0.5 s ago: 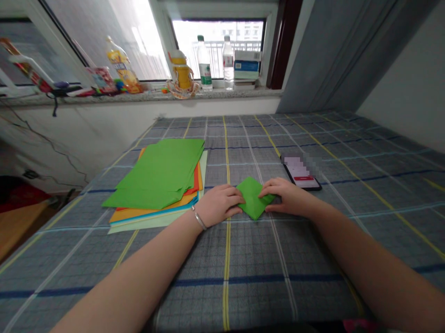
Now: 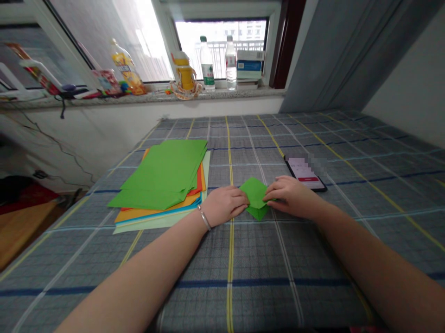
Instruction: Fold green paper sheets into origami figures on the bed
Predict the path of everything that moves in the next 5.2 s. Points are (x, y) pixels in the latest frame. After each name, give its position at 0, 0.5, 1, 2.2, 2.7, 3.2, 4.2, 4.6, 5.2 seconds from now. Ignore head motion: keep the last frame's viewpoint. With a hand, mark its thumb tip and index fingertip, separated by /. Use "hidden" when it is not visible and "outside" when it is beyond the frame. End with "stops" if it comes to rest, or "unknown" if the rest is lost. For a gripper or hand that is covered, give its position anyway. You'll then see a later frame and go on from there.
left hand: (248, 206)/(248, 205) (247, 199)/(246, 200) (247, 195)/(246, 197) (254, 201)/(256, 178) (255, 203)/(253, 177) (254, 203)/(254, 177) (248, 204)/(254, 196) (248, 205)/(250, 199) (239, 197)/(236, 200)
right hand: (268, 205)/(264, 204) (266, 201)/(265, 200) (259, 199)/(263, 201) (261, 201)/(259, 198) (261, 195)/(257, 193) (262, 197)/(258, 194) (264, 203)/(257, 200) (269, 206)/(265, 203) (273, 200)/(277, 204)

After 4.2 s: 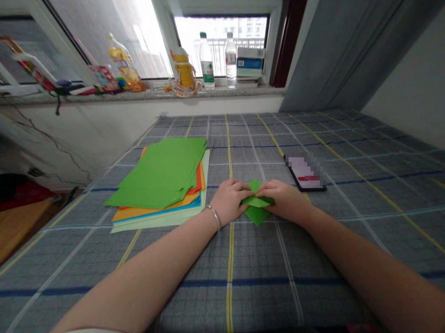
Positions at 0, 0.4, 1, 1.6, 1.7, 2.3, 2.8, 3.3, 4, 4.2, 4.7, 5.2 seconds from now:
left hand: (248, 203)/(254, 195) (248, 204)/(250, 199) (239, 196)/(236, 199) (242, 191)/(236, 198) (244, 192)/(237, 199) (244, 193)/(247, 187) (243, 194)/(245, 189) (240, 196)/(233, 200) (229, 190)/(231, 194) (247, 190)/(248, 185) (261, 207)/(260, 185) (262, 209)/(263, 187)
right hand: (264, 202)/(257, 200) (269, 205)/(266, 203) (273, 199)/(277, 204) (261, 189)/(268, 196) (262, 188)/(267, 195) (260, 190)/(257, 185) (260, 191)/(254, 185) (260, 191)/(256, 185) (260, 192)/(256, 185) (260, 191)/(257, 186) (264, 193)/(264, 184) (269, 196)/(281, 200)

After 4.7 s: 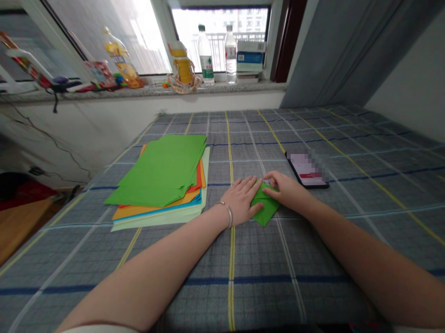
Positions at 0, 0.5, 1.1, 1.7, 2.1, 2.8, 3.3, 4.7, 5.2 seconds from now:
left hand: (263, 205)/(262, 182) (264, 206)/(264, 185) (265, 208)/(269, 189) (264, 209)/(272, 191) (264, 210)/(272, 194) (258, 195)/(262, 188) (258, 196)/(249, 173) (257, 198)/(254, 187) (258, 198)/(252, 187)
right hand: (265, 190)/(265, 182) (271, 193)/(283, 197) (277, 196)/(287, 197) (275, 196)/(281, 196) (281, 199)/(285, 197) (262, 194)/(267, 195) (264, 197)/(265, 184) (264, 201)/(266, 201) (265, 200)/(267, 200)

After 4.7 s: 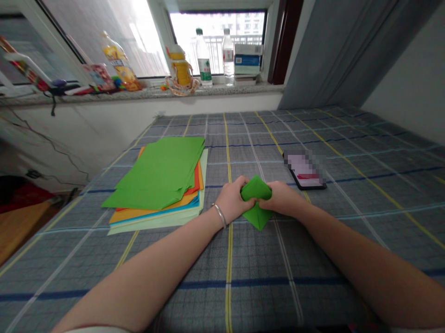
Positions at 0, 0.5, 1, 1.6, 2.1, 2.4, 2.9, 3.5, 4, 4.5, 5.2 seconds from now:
folded green origami paper: (257, 202) (257, 201) (257, 198) (250, 192) (254, 188) (256, 191) (257, 192) (260, 191) (259, 192) (265, 189) (267, 185)
left hand: (255, 200)/(251, 189) (255, 200)/(249, 189) (253, 198)/(246, 185) (247, 191)/(238, 180) (253, 189)/(244, 177) (253, 195)/(249, 185) (252, 198)/(252, 195) (252, 200)/(253, 196) (252, 200)/(252, 198) (251, 198)/(253, 195) (249, 197)/(254, 191)
right hand: (262, 203)/(263, 203) (262, 203)/(264, 202) (266, 198)/(266, 199) (280, 188)/(280, 187) (260, 183)/(257, 182) (256, 187)/(256, 186) (256, 190)/(260, 194) (258, 190)/(260, 193) (258, 191)/(262, 196) (261, 185)/(262, 184) (264, 180)/(263, 177)

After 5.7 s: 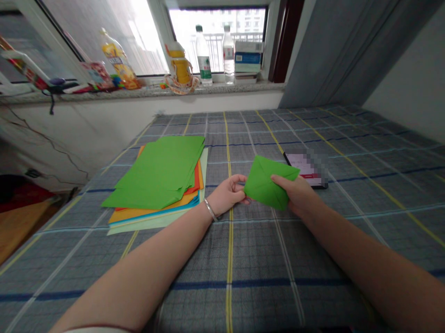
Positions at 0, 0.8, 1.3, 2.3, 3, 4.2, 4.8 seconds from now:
folded green origami paper: (270, 182) (257, 187) (258, 192) (258, 200) (258, 199) (261, 196) (258, 191)
left hand: (251, 197)/(250, 184) (251, 191)/(249, 183) (242, 185)/(248, 177) (247, 192)/(247, 185) (244, 195)/(250, 188) (255, 211)/(261, 208) (250, 195)/(250, 197)
right hand: (270, 175)/(267, 171) (261, 203)/(254, 195) (266, 182)/(263, 171) (262, 189)/(252, 182) (271, 189)/(258, 185) (271, 218)/(260, 205) (265, 198)/(269, 204)

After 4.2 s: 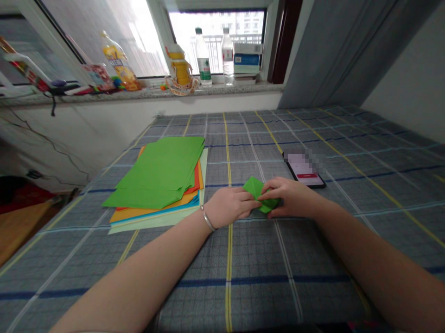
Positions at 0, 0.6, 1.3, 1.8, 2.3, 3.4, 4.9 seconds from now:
left hand: (253, 209)/(260, 207) (249, 194)/(248, 196) (244, 192)/(239, 197) (243, 194)/(240, 194) (235, 196)/(231, 201) (234, 197)/(230, 200) (255, 197)/(258, 182)
right hand: (269, 217)/(259, 204) (264, 198)/(268, 203) (263, 191)/(271, 198) (262, 193)/(253, 182) (261, 193)/(254, 183) (261, 193)/(254, 183) (261, 193)/(264, 189)

